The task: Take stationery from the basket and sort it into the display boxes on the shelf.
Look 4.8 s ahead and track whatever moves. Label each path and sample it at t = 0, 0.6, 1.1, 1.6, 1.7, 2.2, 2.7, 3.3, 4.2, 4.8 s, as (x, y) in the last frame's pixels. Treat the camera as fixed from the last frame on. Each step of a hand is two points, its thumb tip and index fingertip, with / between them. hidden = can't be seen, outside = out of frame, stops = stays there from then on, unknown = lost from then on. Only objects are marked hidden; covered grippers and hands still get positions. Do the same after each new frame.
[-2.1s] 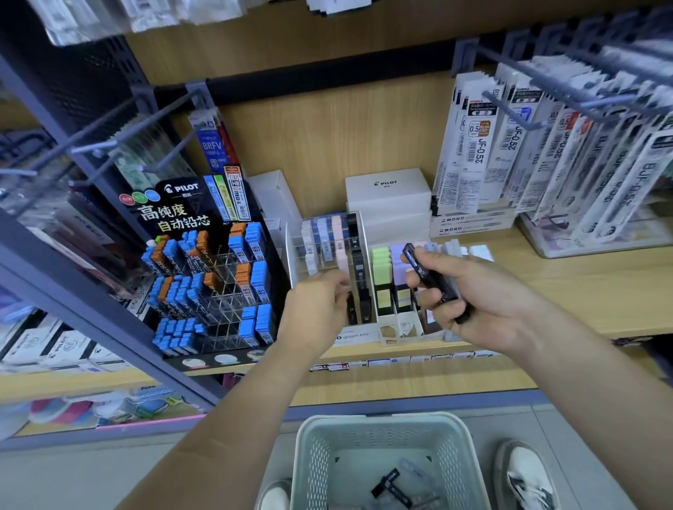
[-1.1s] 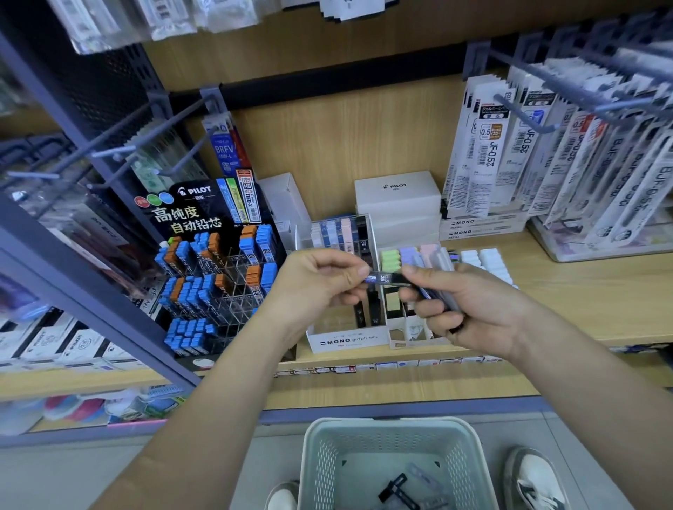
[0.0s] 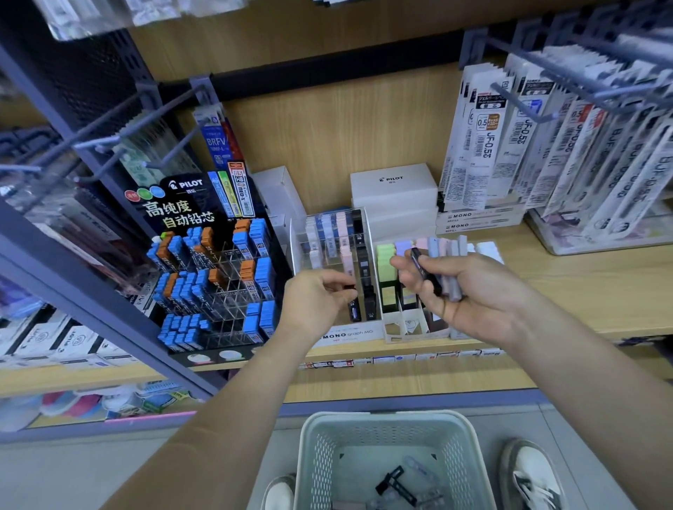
bunch of black and pastel lead cases: (442, 278) (431, 289) (424, 267) (414, 263) (411, 265) (432, 281) (426, 289) (405, 270) (400, 285) (406, 267)
black lead case: (426, 272) (405, 287) (395, 289) (372, 284) (364, 288) (351, 302) stops
pale blue lead case: hidden hidden hidden hidden hidden hidden (410, 280) (379, 290) (329, 264) (315, 250)
left hand: (356, 289)/(357, 280) (354, 296)/(358, 283) (371, 254)/(381, 254) (380, 290)/(390, 251) (368, 275)/(376, 250) (349, 288)/(352, 274) (353, 303)/(361, 286) (356, 279)/(366, 268) (316, 257)/(320, 243) (304, 232)/(306, 223)
right hand: (414, 261)/(400, 260) (397, 276)/(389, 278) (384, 273)/(393, 277) (368, 271)/(377, 268) (368, 263)/(373, 274) (400, 259)/(391, 263) (394, 278)/(390, 273) (368, 276)/(369, 289) (365, 262)/(360, 274) (380, 257)/(364, 256)

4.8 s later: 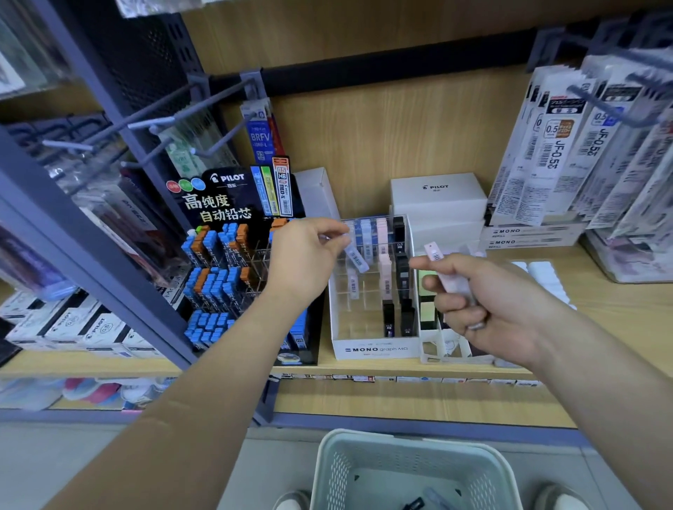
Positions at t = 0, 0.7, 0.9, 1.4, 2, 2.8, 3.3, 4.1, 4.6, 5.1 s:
bunch of black and pastel lead cases: (456, 282) (470, 286) (471, 291) (481, 296) (487, 288) (493, 284) (494, 276) (484, 281) hidden hidden
pale blue lead case: (354, 256) (363, 229) (367, 244) (368, 246) hidden hidden hidden hidden hidden (368, 250)
pink lead case: (444, 268) (455, 268) (452, 271) (459, 277) (458, 242) (390, 268) (389, 282) stops
translucent white lead case: hidden hidden hidden hidden hidden hidden (494, 271) (451, 279) (428, 275) (338, 252)
translucent white lead case: hidden hidden hidden hidden hidden hidden hidden (486, 274) (471, 281) (447, 275)
left hand: (344, 235)/(346, 226) (354, 208)/(357, 199) (361, 228)/(364, 219) (362, 226)/(371, 215) (434, 269)/(435, 264) (384, 244)/(386, 234) (388, 268)/(394, 255) (395, 250)/(397, 244) (410, 275)/(416, 252) (317, 241)/(324, 233)
right hand: (427, 268)/(409, 266) (434, 273)/(417, 271) (431, 275)/(415, 277) (440, 281)/(443, 278) (438, 250)/(437, 253) (472, 267)/(461, 241) (474, 262)/(450, 254) (447, 281)/(441, 266) (434, 268)/(426, 267) (429, 256)/(411, 260)

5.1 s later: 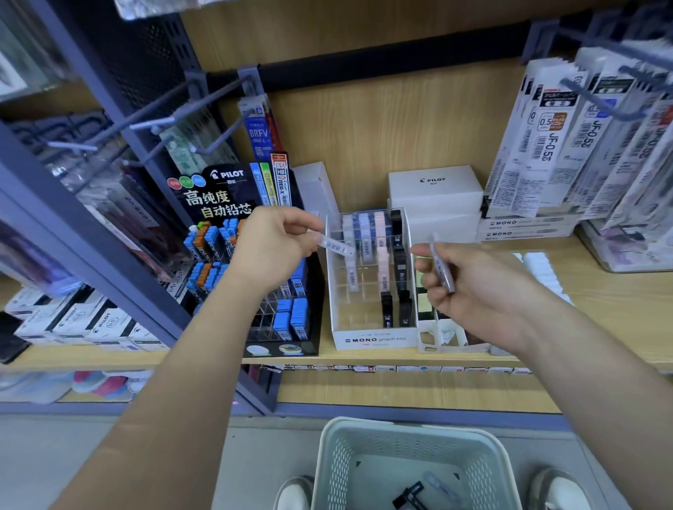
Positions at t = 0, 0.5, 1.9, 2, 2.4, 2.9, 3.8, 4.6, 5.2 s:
translucent white lead case: (335, 246) (351, 234) (350, 271) (353, 270) (353, 276) (353, 276) hidden hidden hidden
translucent white lead case: (443, 267) (442, 259) (412, 260) (410, 263) (394, 265) (371, 252) (351, 278) stops
left hand: (315, 235)/(323, 228) (335, 222)/(338, 211) (344, 259)/(353, 255) (347, 258)/(356, 249) (346, 244)/(352, 234) (360, 231)/(361, 222) (351, 262)/(354, 255) (386, 447)/(382, 457) outside
right hand: (425, 249)/(408, 253) (438, 245)/(417, 255) (405, 260)/(395, 251) (401, 267)/(391, 258) (395, 273)/(396, 275) (382, 262)/(384, 267) (417, 269)/(404, 279) (476, 485)/(469, 486) outside

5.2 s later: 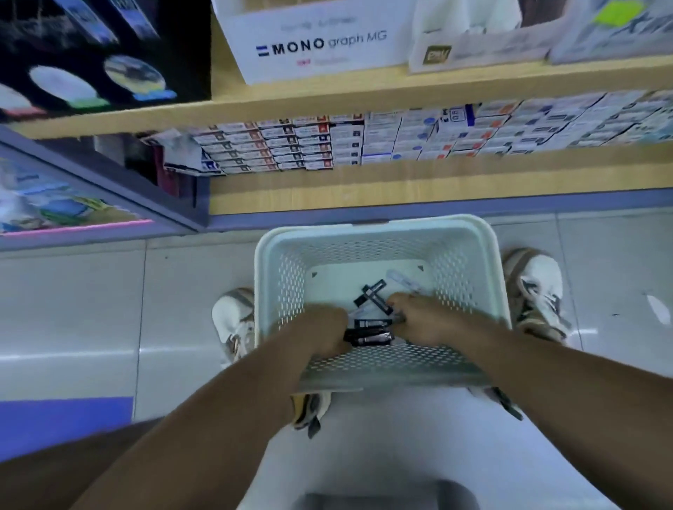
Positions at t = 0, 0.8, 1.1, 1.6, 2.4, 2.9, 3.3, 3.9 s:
handful of mixed lead cases: hidden (358, 322) (355, 318) (373, 301) (403, 289) (393, 288) (390, 228) hidden
pink lead case: hidden (344, 333) (346, 312) (374, 293) (403, 279) (391, 286) hidden hidden
left hand: (349, 343)/(337, 333) (350, 320)/(349, 327) (342, 304)/(351, 302) (372, 297)/(374, 289) (370, 309)/(360, 279) (369, 294)/(374, 306) (390, 234)/(377, 244) unknown
right hand: (393, 327)/(398, 317) (355, 345)/(346, 327) (360, 326)/(357, 324) (361, 314)/(353, 297) (393, 295)/(389, 299) (390, 302)/(377, 290) (390, 263)/(374, 241) unknown

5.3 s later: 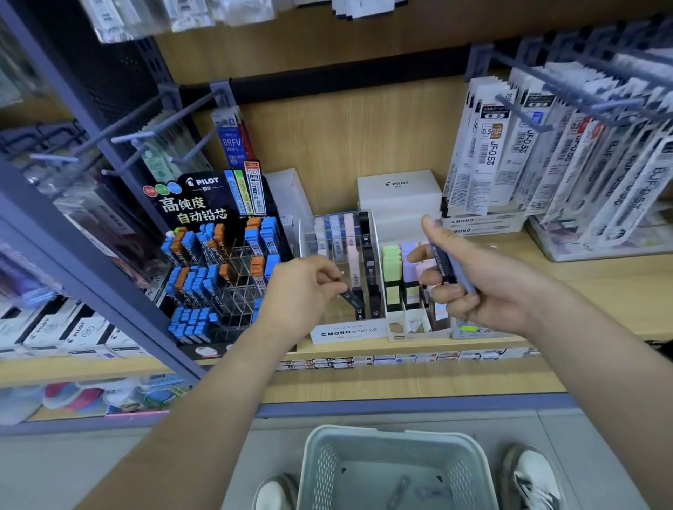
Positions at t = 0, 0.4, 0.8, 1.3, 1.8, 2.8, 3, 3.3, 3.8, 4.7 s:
handful of mixed lead cases: (450, 268) (447, 267) (452, 268) (452, 269) (453, 276) (423, 269) (418, 264) (440, 271) (434, 281) (415, 296)
dark gray lead case: hidden hidden hidden (435, 247) (428, 266) (376, 279) (349, 266) (333, 287) (344, 300) (345, 311)
pink lead case: hidden hidden (459, 273) (460, 277) (461, 281) hidden hidden hidden hidden (420, 295)
left hand: (344, 284)/(341, 278) (358, 301)/(357, 295) (357, 309)/(360, 300) (379, 307)/(382, 289) (376, 302)/(379, 297) (366, 291)/(367, 278) (348, 279)/(358, 244) (331, 287)/(340, 264) (344, 294)/(345, 288) (375, 265)/(382, 260)
right hand: (417, 222)/(409, 260) (424, 274)/(413, 265) (431, 272)/(412, 261) (429, 265)/(409, 260) (427, 271)/(411, 274) (384, 275)/(383, 276) (385, 258)/(378, 268) (411, 262)/(403, 268) (404, 275)/(390, 280) (382, 291)/(374, 292)

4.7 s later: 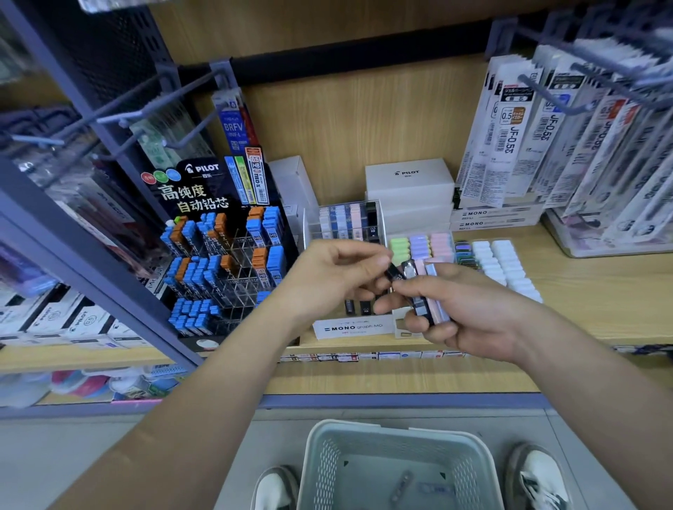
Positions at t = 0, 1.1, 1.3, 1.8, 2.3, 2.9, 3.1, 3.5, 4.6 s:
handful of mixed lead cases: (425, 293) (447, 283) (441, 288) (426, 279) (438, 258) (450, 274) (453, 275) (454, 283) (426, 267)
black lead case: (396, 276) (348, 303) (348, 303) (349, 306) (349, 306) hidden hidden hidden hidden
black lead case: hidden (433, 274) (423, 279) (407, 287) (379, 276) (343, 295) (348, 299) (349, 302) hidden
pink lead case: (430, 292) (450, 291) (443, 288) (438, 273) (433, 258) (441, 252) (440, 264) (428, 271) (393, 294)
left hand: (382, 260)/(390, 254) (346, 289)/(351, 280) (347, 290)/(352, 280) (382, 254)/(395, 252) (378, 251)/(384, 241) (338, 278)/(342, 268) (344, 286)/(348, 277) (350, 296)/(350, 290) (399, 294)/(411, 255)
right hand: (390, 287)/(380, 288) (414, 277)/(399, 269) (408, 277)/(398, 276) (385, 274)/(379, 296) (389, 274)/(394, 271) (426, 264)/(409, 256) (421, 264)/(408, 259) (416, 253)/(409, 263) (381, 267)/(395, 281)

